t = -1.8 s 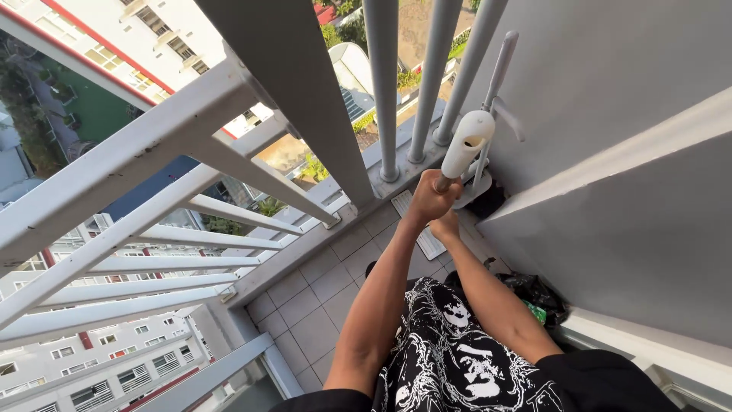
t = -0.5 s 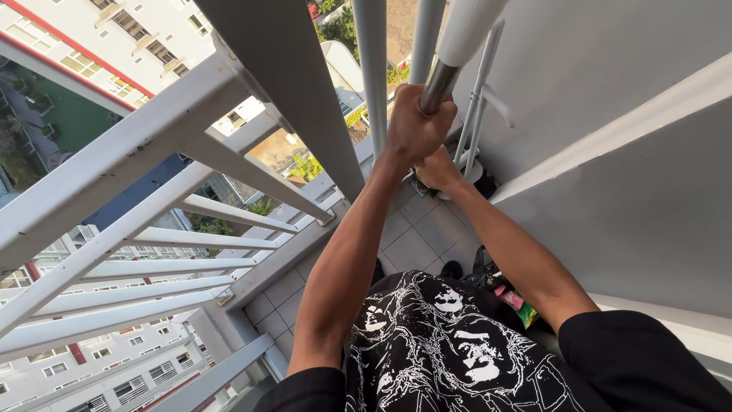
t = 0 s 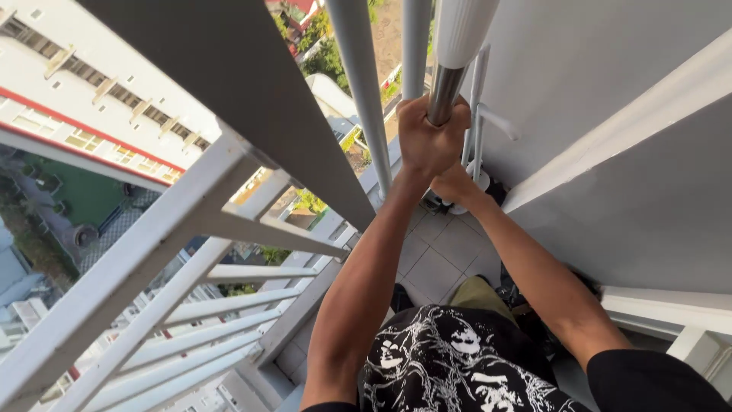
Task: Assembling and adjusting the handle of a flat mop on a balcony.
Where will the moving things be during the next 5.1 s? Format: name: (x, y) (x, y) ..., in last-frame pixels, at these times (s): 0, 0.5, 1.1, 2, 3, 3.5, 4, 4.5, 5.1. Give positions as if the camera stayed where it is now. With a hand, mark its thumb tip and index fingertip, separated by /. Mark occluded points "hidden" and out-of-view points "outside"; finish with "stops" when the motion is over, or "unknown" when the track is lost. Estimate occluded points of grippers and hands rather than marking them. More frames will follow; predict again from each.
flat mop with steel handle: (440, 109) (453, 92) (465, 78) (470, 57) (492, 24) outside outside outside (533, 7)
left hand: (459, 109)/(460, 119) (482, 76)/(478, 68) (478, 56)/(461, 78) (488, 33)/(467, 64) outside/(484, 28) outside outside outside outside
right hand: (422, 173)/(420, 163) (437, 132)/(433, 123) (440, 105)/(440, 107) (434, 112)/(438, 97) (428, 121)/(429, 104) (432, 128)/(438, 107) (430, 138)/(438, 115) (429, 139)/(439, 118) (427, 144)/(437, 126)

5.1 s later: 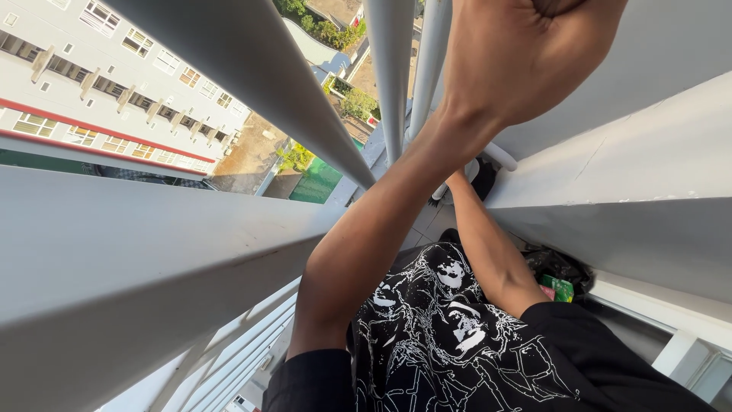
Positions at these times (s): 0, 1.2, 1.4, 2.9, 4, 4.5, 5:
flat mop with steel handle: (551, 7) (560, 11) (539, 13) (498, 98) (517, 42) outside (549, 2)
left hand: outside/(558, 42) (603, 12)/(564, 47) (582, 13)/(535, 57) (510, 97)/(494, 115) (549, 38)/(513, 79) outside/(526, 50) outside/(559, 57)
right hand: (419, 146)/(429, 122) (426, 143)/(430, 135) (427, 142)/(430, 131) (439, 116)/(451, 120) (425, 132)/(427, 126) (415, 141)/(424, 112) (416, 145)/(420, 120)

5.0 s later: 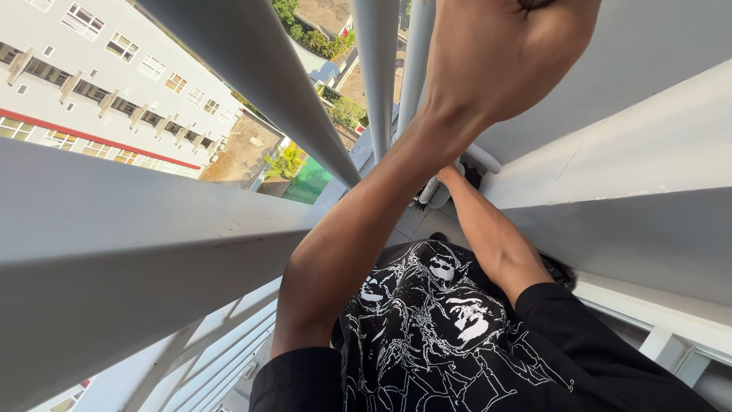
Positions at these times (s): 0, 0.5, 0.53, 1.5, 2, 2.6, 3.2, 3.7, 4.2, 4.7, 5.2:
flat mop with steel handle: (533, 5) (550, 3) (555, 2) (531, 41) (495, 58) (445, 102) (465, 111) (453, 81) (466, 82) (468, 46) (482, 20)
left hand: outside/(543, 42) outside/(564, 43) outside/(567, 40) (577, 28)/(540, 62) (517, 64)/(481, 90) (462, 105)/(444, 122) (480, 114)/(460, 135) (468, 82)/(454, 112) (480, 76)/(462, 107) (491, 49)/(459, 77) (515, 15)/(479, 45)
right hand: (406, 146)/(410, 121) (397, 152)/(399, 134) (396, 152)/(398, 135) (403, 151)/(405, 142) (416, 136)/(418, 131) (411, 138)/(422, 122) (442, 127)/(433, 123) (434, 110)/(435, 100) (414, 114)/(430, 96) (412, 114)/(413, 111) (416, 123)/(415, 121)

